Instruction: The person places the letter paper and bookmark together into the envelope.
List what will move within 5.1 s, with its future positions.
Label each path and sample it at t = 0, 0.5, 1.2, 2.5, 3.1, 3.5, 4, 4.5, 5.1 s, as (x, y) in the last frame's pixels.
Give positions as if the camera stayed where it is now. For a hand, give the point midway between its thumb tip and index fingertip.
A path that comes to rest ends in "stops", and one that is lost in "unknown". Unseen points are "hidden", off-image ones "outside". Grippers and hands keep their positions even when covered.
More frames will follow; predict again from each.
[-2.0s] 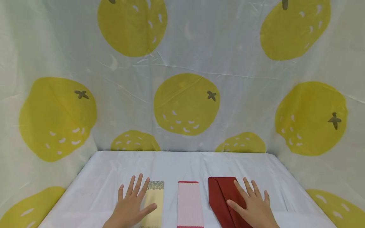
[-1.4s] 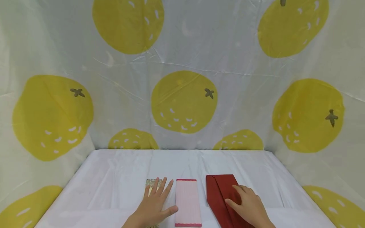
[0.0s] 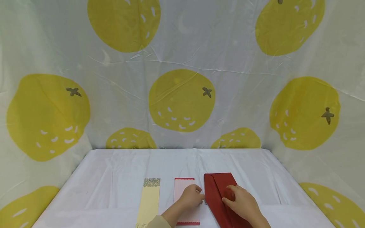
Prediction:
pink letter paper with red borders: (182, 193) (182, 193) (182, 193) (182, 193) (182, 193) (182, 193) (182, 193) (182, 193) (189, 203)
left hand: (208, 195) (210, 198) (210, 195) (207, 194) (208, 192) (206, 189) (177, 190) (176, 195) (177, 195)
right hand: (229, 195) (228, 195) (226, 194) (224, 190) stops

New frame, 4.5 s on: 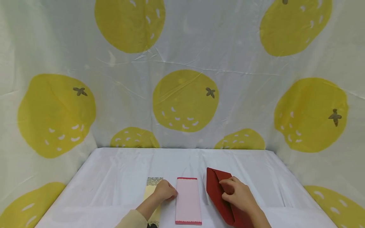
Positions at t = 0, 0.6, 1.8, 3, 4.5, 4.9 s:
pink letter paper with red borders: (188, 200) (189, 200) (195, 192) (214, 195) (220, 194) (221, 195)
left hand: (179, 195) (179, 194) (186, 185) (205, 185) (217, 187) (219, 189)

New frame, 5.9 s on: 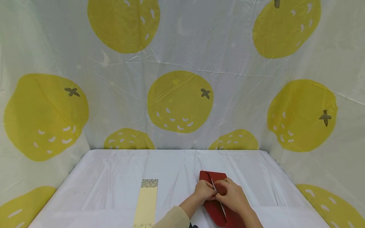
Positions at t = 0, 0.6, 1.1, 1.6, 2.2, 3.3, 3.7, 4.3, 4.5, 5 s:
cream bookmark with patterned ends: (147, 203) (147, 203) (147, 203) (147, 203) (147, 203) (147, 205) (148, 206) (150, 205) (152, 205) (168, 204)
left hand: (220, 193) (220, 193) (208, 193) (190, 193) (162, 197) (145, 205) (145, 205) (146, 202) (149, 200) (163, 201)

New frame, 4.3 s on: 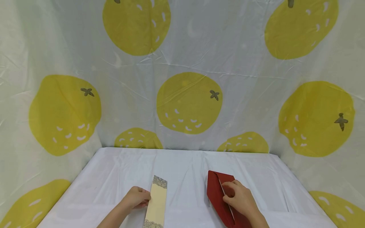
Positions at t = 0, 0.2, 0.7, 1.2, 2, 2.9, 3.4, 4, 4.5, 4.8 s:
cream bookmark with patterned ends: (157, 202) (159, 202) (174, 202) (186, 201) (206, 201) (216, 200) (217, 198) (219, 197) (221, 199) (223, 199)
left hand: (153, 199) (156, 198) (170, 199) (182, 198) (202, 195) (211, 194) (210, 191) (216, 194) (219, 194) (222, 195)

